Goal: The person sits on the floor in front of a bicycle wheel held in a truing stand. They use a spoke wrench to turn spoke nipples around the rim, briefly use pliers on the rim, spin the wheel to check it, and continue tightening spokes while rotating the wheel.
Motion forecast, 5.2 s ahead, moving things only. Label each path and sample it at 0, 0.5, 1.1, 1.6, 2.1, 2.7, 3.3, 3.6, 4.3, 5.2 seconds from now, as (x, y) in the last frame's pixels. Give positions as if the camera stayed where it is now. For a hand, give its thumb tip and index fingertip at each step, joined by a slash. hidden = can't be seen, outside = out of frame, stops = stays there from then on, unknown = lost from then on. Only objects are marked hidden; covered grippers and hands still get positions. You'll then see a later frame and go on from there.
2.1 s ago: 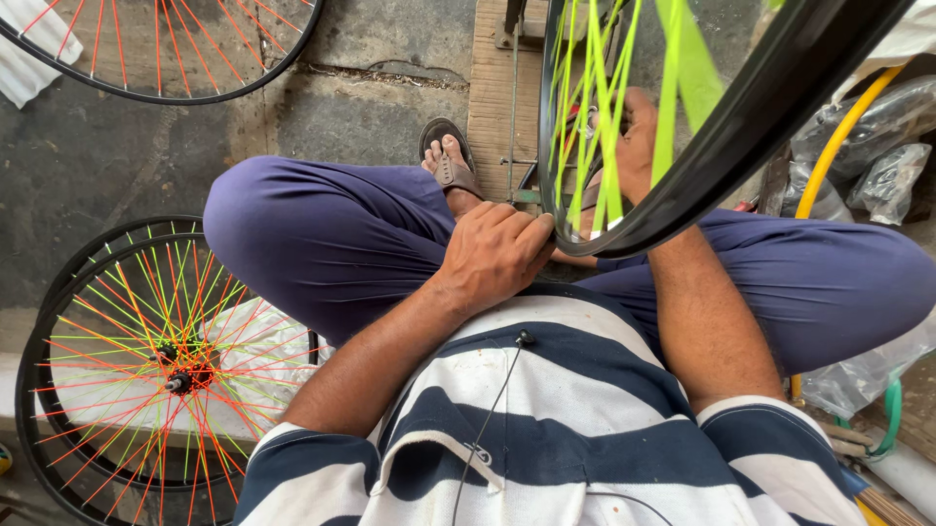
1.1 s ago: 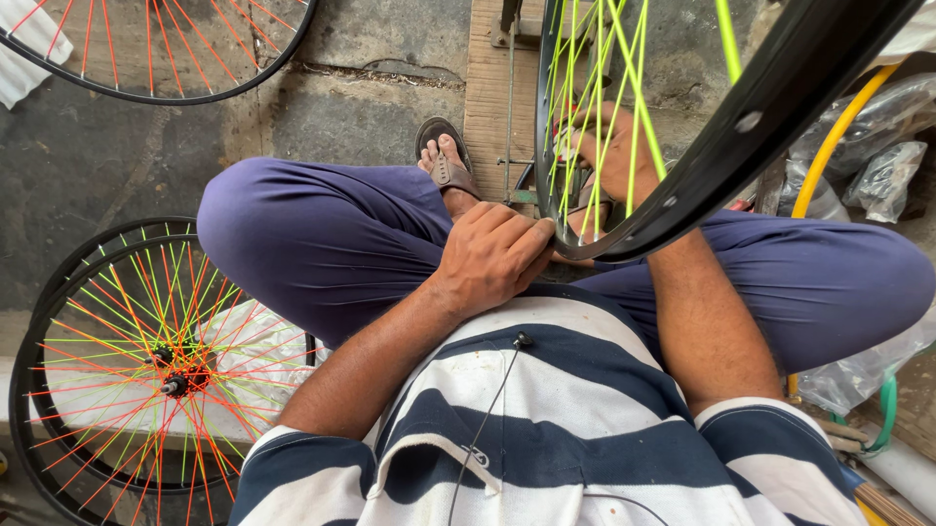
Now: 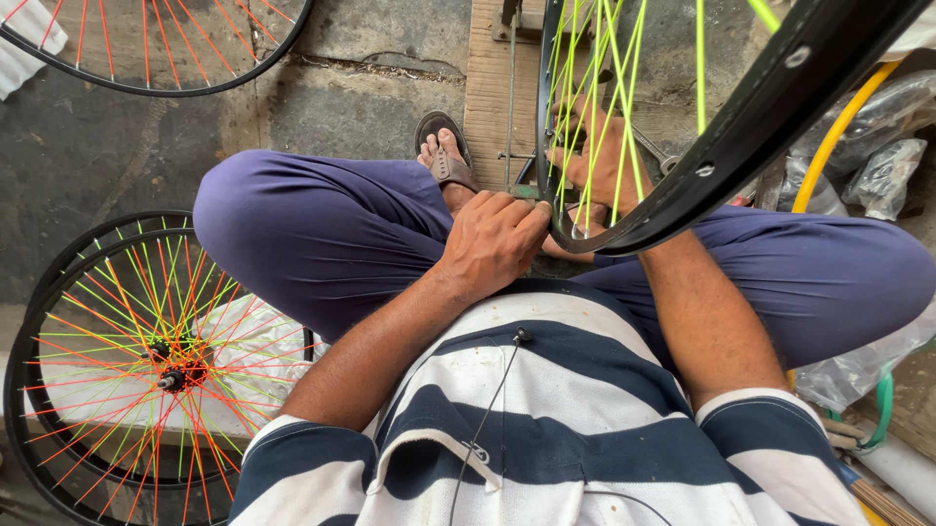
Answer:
black bicycle wheel with neon green spokes: (690, 95) (689, 93) (692, 96) (692, 97) (692, 98) (685, 101) (711, 85) (714, 76) (726, 57) (666, 104)
small metal spoke wrench: (566, 131) (576, 118) (549, 157) (555, 165) (549, 158) (558, 147) hidden hidden hidden hidden
left hand: (540, 233)/(542, 217) (545, 238)/(546, 217) (552, 251)/(557, 222) (553, 256)/(561, 227) (551, 248)/(558, 221) (560, 252)/(560, 222) (555, 133)/(558, 116) (568, 149)/(571, 121) (562, 117)/(558, 114) (567, 137)/(552, 83)
right hand: (551, 156)/(558, 108) (569, 140)/(569, 105) (562, 166)/(543, 138) (552, 176)/(538, 153) (547, 175)/(561, 151) (561, 144)/(558, 123) (563, 149)/(564, 130) (571, 155)/(575, 134) (577, 152)/(578, 131) (558, 156)/(555, 131)

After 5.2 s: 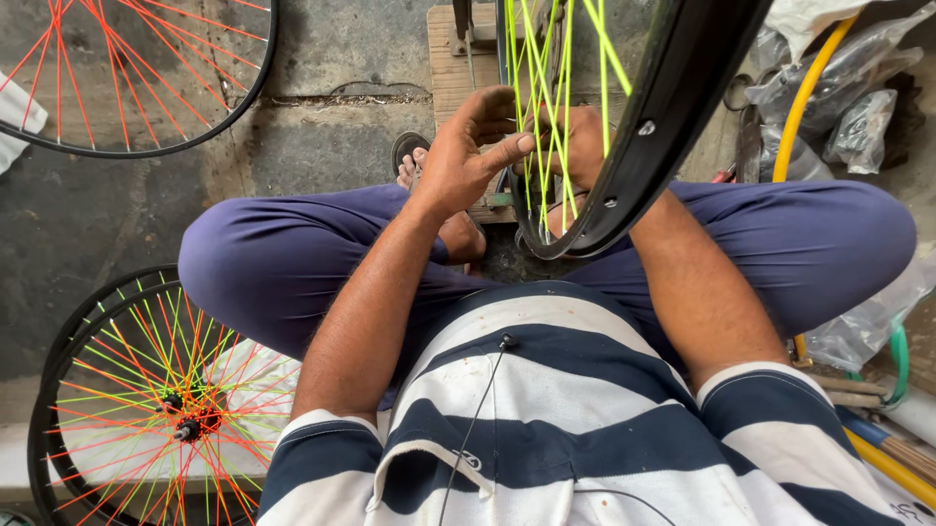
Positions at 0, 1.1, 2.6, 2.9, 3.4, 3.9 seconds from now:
black bicycle wheel with neon green spokes: (622, 95) (641, 89) (653, 69) (656, 64) (643, 52) (625, 77)
left hand: (530, 141)/(510, 90) (533, 139)/(512, 88) (297, 184)/(294, 203) (355, 241)/(346, 246) (167, 266)/(121, 260) (637, 218)/(606, 157)
right hand: (527, 159)/(521, 135) (539, 157)/(529, 144) (523, 169)/(530, 128) (528, 157)/(531, 122) (557, 120)/(569, 80) (564, 108)/(573, 73)

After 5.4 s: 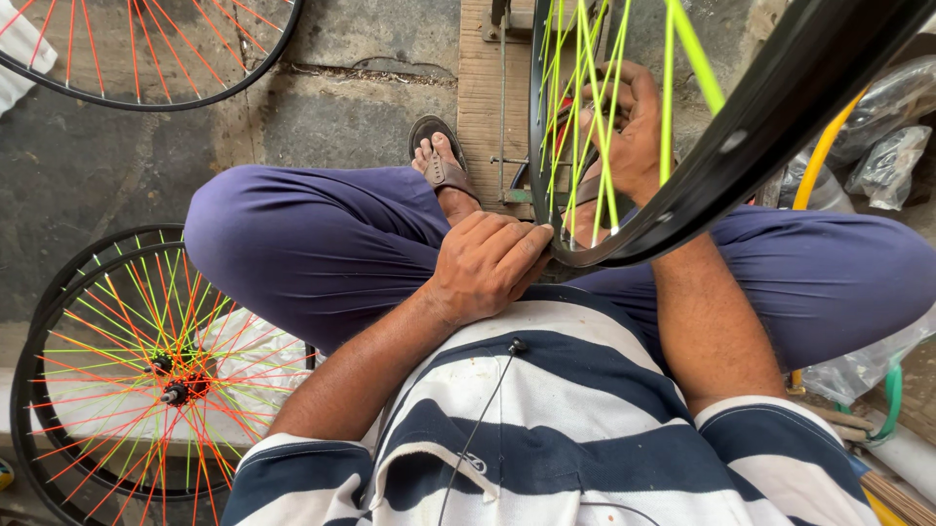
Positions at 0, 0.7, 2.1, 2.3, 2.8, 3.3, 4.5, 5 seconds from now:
black bicycle wheel with neon green spokes: (687, 102) (713, 47) (693, 42) (704, 46) (725, 52) (721, 60) (718, 51) (696, 84)
small metal spoke wrench: (585, 120) hidden (573, 194) (573, 179) hidden hidden hidden hidden
left hand: (548, 254)/(551, 227) (558, 115)/(572, 94) (566, 202)/(593, 186) (585, 202)/(561, 168) (576, 114)/(559, 108) (588, 114)/(563, 61) (589, 154)/(559, 125) (568, 200)/(561, 169)
right hand: (583, 115)/(606, 69) (557, 142)/(568, 90) (579, 247)/(586, 236) (578, 243)/(581, 229) (574, 180)/(579, 154) (604, 144)/(602, 120) (563, 213)/(565, 184) (574, 237)/(572, 222)

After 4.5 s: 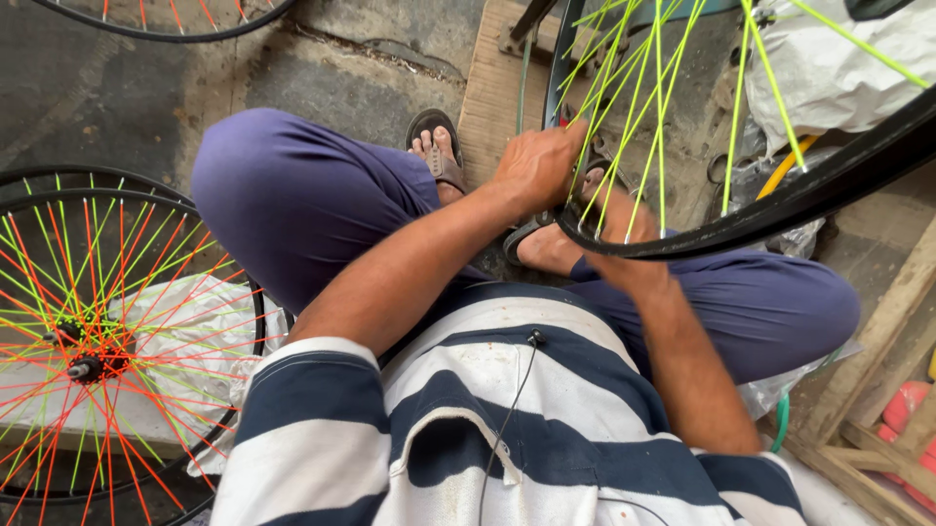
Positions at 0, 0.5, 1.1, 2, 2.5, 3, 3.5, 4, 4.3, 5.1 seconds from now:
black bicycle wheel with neon green spokes: (731, 102) (713, 126) (664, 134) (686, 131) (705, 133) (694, 133) (755, 126) (704, 137) (705, 139) (717, 141)
small metal spoke wrench: hidden hidden (562, 151) (553, 169) (556, 189) (557, 164) hidden hidden hidden hidden
left hand: (600, 171)/(576, 140) (581, 208)/(575, 180) (552, 140)/(550, 132) (561, 256)/(573, 228) (580, 265)/(594, 238) (560, 256)/(571, 229) (655, 271)/(653, 235) (553, 254)/(566, 221) (554, 254)/(565, 225) (563, 259)/(576, 231)
right hand: (572, 221)/(580, 194) (587, 242)/(589, 228) (560, 165)/(569, 130) (554, 168)/(550, 150) (573, 193)/(551, 175) (546, 178)/(558, 156) (590, 141)/(611, 115) (592, 139)/(609, 119) (590, 138)/(614, 109) (590, 141)/(621, 109)

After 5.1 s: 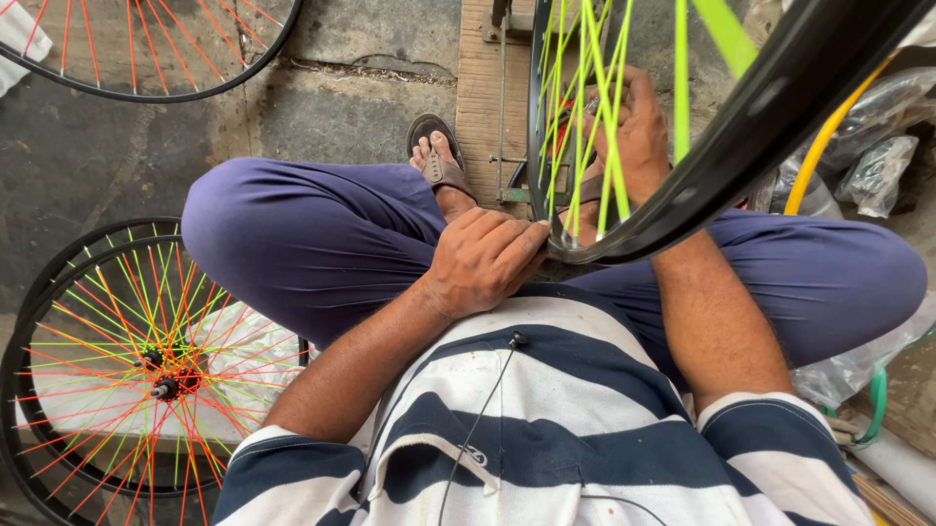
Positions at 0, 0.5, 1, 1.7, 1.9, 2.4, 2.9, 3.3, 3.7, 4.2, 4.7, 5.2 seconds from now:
black bicycle wheel with neon green spokes: (687, 102) (701, 84) (711, 52) (705, 43) (724, 48) (714, 50) (716, 57) (721, 57) (724, 50) (703, 54) (706, 67) (675, 84)
small metal spoke wrench: hidden hidden hidden hidden hidden hidden hidden hidden hidden (575, 189) (565, 152) (557, 121)
left hand: (543, 253)/(546, 224) (535, 177)/(538, 167) (566, 110)/(569, 86) (586, 150)/(560, 120) (574, 120)/(558, 95) (585, 123)/(558, 53) (584, 111)/(561, 59) (563, 152)/(562, 119) (569, 147)/(553, 115) (564, 199)/(603, 180) (565, 146)/(554, 127) (529, 126)/(526, 124)
right hand: (576, 119)/(606, 78) (559, 159)/(559, 112) (571, 161)/(571, 128) (581, 170)/(585, 142) (573, 158)/(568, 137) (571, 137)/(570, 127) (559, 144)/(564, 136) (575, 158)/(579, 117) (579, 167)/(586, 141) (578, 251)/(582, 234) (567, 165)/(570, 135) (563, 129)/(564, 103)

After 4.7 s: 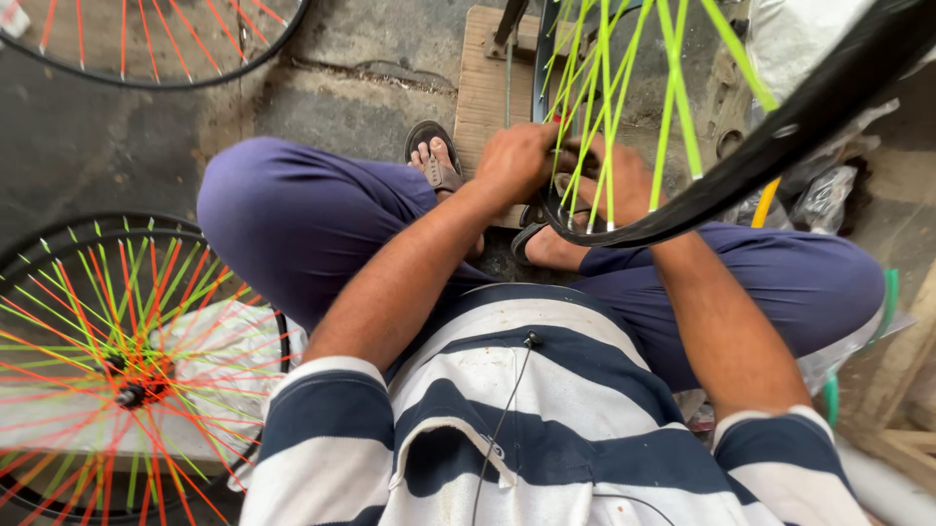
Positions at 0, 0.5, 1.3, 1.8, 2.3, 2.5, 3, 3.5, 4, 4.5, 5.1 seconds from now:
black bicycle wheel with neon green spokes: (702, 95) (673, 109) (692, 107) (693, 116) (694, 116) (693, 116) (693, 116) (695, 122) (728, 100) (681, 121) (687, 122)
small metal spoke wrench: (573, 164) (563, 136) hidden hidden hidden hidden hidden hidden hidden hidden hidden
left hand: (568, 159)/(558, 141) (551, 135)/(545, 133) (541, 237)/(549, 204) (552, 244)/(558, 214) (553, 244)/(559, 214) (553, 244)/(557, 214) (556, 245)/(558, 214) (555, 251)/(555, 220) (649, 261)/(634, 209) (527, 239)/(533, 202) (540, 237)/(540, 207)
right hand: (570, 177)/(573, 150) (568, 144)/(570, 120) (585, 128)/(578, 113) (586, 137)/(584, 117) (583, 130)/(578, 115) (584, 129)/(580, 115) (592, 128)/(582, 109) (589, 139)/(583, 119) (594, 131)/(592, 110) (602, 126)/(600, 108) (618, 133)/(611, 109)

